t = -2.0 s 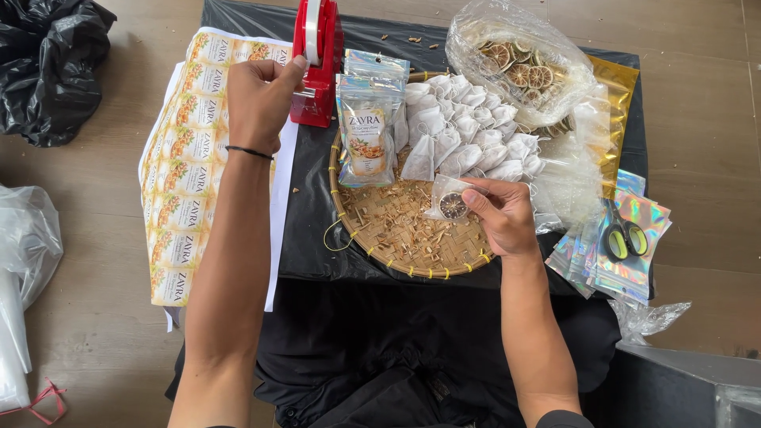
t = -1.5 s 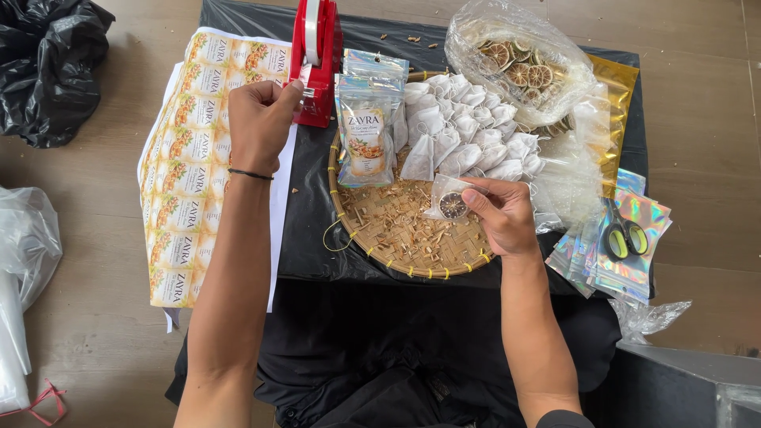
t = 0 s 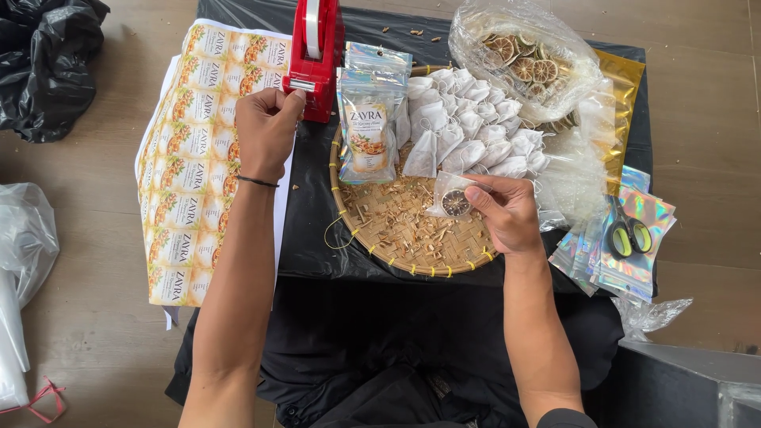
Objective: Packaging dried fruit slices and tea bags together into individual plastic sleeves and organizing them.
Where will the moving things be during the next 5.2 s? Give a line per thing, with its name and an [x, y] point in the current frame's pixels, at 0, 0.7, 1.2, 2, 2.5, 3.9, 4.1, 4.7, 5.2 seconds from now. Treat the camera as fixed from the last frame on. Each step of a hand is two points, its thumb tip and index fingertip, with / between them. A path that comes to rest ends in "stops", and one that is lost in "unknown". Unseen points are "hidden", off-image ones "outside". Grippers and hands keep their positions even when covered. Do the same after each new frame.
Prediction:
left hand: [293, 93]/[301, 114] [293, 96]/[298, 117] [348, 122]/[339, 136] [458, 212]/[453, 208] [454, 209]/[454, 205] [455, 197]/[453, 190] [455, 196]/[453, 189] [448, 192]/[447, 185] [439, 193]/[444, 189]
right hand: [470, 190]/[466, 180] [469, 192]/[464, 181] [472, 192]/[467, 183] [463, 198]/[468, 186] [468, 193]/[462, 191] [471, 192]/[472, 194] [471, 192]/[472, 194] [476, 190]/[475, 192] [480, 188]/[480, 190]

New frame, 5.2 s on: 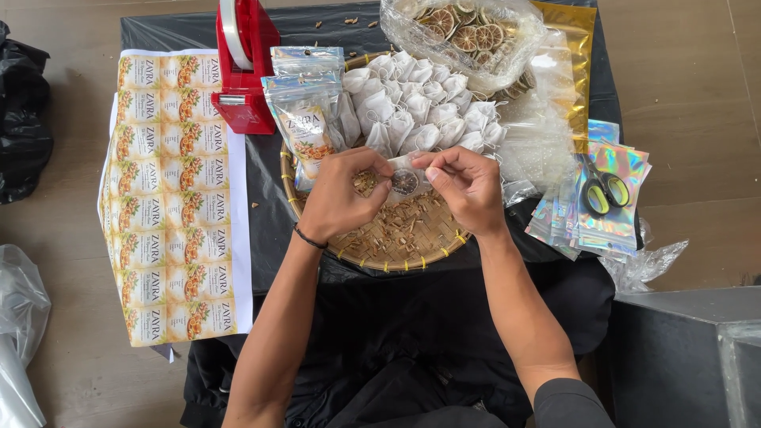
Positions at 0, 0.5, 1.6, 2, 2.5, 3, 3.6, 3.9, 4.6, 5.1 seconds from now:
left hand: [386, 184]/[390, 179] [383, 180]/[386, 184] [383, 185]/[384, 189] [381, 187]/[382, 191] stops
right hand: [428, 170]/[428, 173] [424, 173]/[426, 175] [420, 176]/[422, 175] [420, 178]/[421, 177] [420, 181]/[420, 179] [417, 182]/[420, 182] [418, 185]/[421, 185] stops

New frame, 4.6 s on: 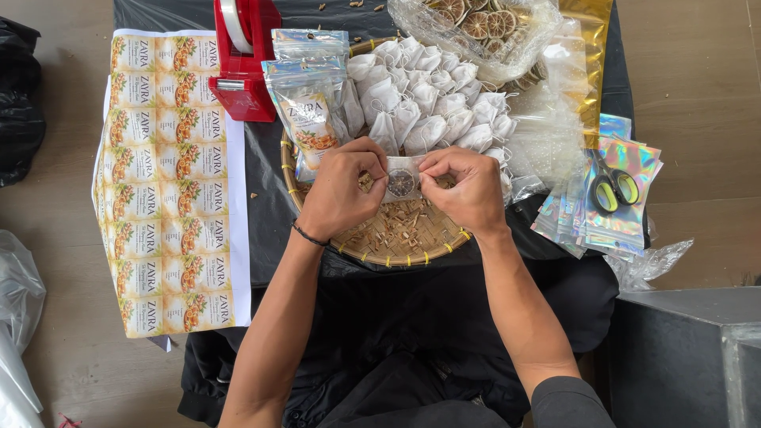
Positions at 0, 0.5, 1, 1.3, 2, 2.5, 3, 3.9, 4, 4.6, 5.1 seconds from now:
left hand: [381, 177]/[381, 188] [383, 181]/[383, 187] [384, 182]/[384, 180] [384, 182]/[382, 180] [367, 178]/[370, 181] [379, 185]/[379, 179] [385, 181]/[381, 182] [376, 175]/[370, 162] [376, 176]/[371, 155] [373, 178]/[374, 158] [374, 180]/[377, 162]

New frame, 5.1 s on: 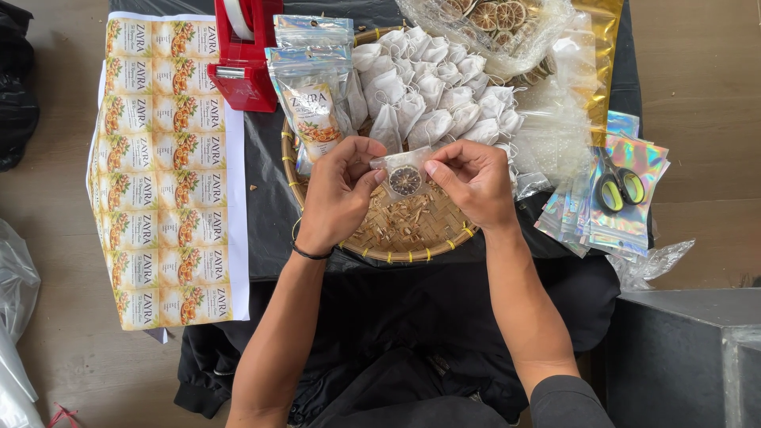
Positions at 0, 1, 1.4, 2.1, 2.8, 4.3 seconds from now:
clear sleeve with dried citrus slice and tea bag: [404, 175] [408, 173] [403, 177] [401, 174] [408, 174] [377, 181]
left hand: [379, 173]/[383, 155] [381, 170]/[387, 158] [388, 173]/[388, 173] [383, 171]/[383, 173] [371, 167]/[386, 167] [367, 185]/[369, 170]
right hand: [431, 167]/[432, 165] [435, 166]/[434, 171] [435, 169]/[433, 172] [431, 169]/[431, 168] [435, 164]/[432, 171] [417, 174]/[415, 180]

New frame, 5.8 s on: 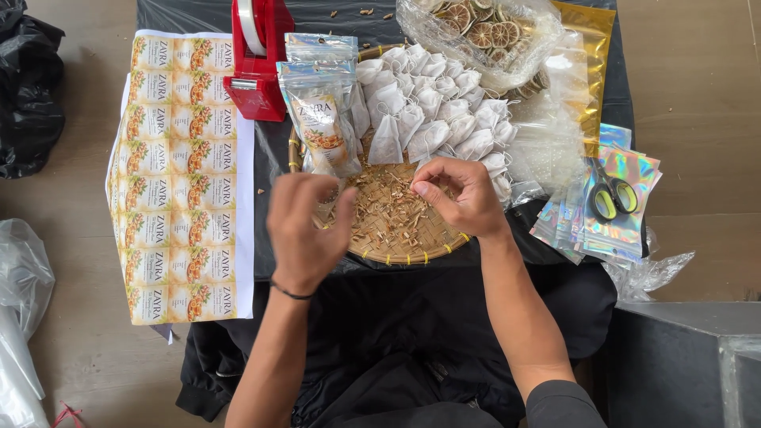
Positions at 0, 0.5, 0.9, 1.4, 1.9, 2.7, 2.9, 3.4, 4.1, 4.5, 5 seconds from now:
empty clear sleeve with white dots: hidden hidden hidden hidden [551, 150] [563, 131] [513, 136] [495, 157] [478, 185] [483, 190] [463, 194]
left hand: [350, 189]/[340, 183] [401, 203]/[394, 205] [399, 206]/[395, 206] [409, 210]/[405, 208] [467, 129]/[461, 124] [478, 157]/[468, 141] [474, 150]/[464, 139] [457, 158]/[452, 164] [455, 154]/[453, 170] [449, 126]/[445, 146] [460, 148]/[449, 162]
right hand: [416, 184]/[414, 188] [423, 185]/[421, 191] [466, 182]/[466, 185] [536, 173]/[553, 157] [526, 182]/[544, 154] [550, 137]/[565, 145] [494, 144]/[502, 147] [512, 147]/[536, 128] [492, 157]/[490, 157] [494, 156]/[495, 159] [466, 171]/[466, 175]

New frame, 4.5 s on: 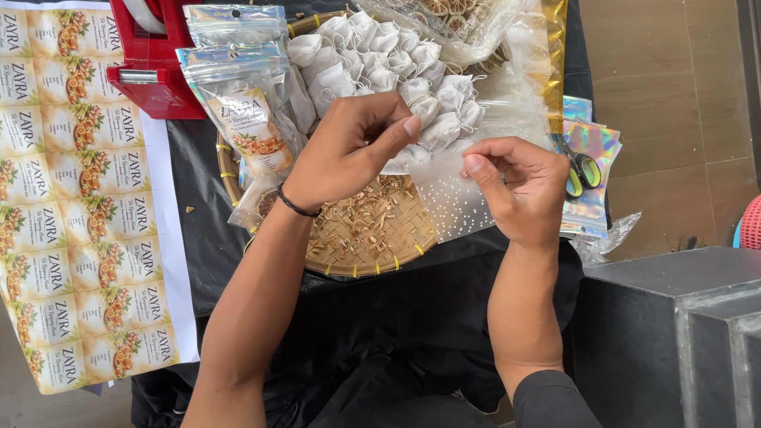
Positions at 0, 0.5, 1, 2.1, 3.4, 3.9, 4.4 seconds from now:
empty clear sleeve with white dots: [454, 194] [434, 207] [424, 207] [422, 214] [446, 194] [529, 200] [438, 203]
left hand: [413, 124]/[409, 147] [429, 154]/[416, 169] [425, 161]/[417, 175] [416, 186]/[406, 195] [408, 163]/[401, 173] [405, 156]/[401, 162] [421, 147]/[420, 154]
right hand: [466, 153]/[466, 156] [434, 173]/[434, 178] [429, 171]/[430, 176] [421, 183]/[424, 191] [457, 171]/[458, 181] [576, 150]/[590, 150] [444, 181]/[439, 163]

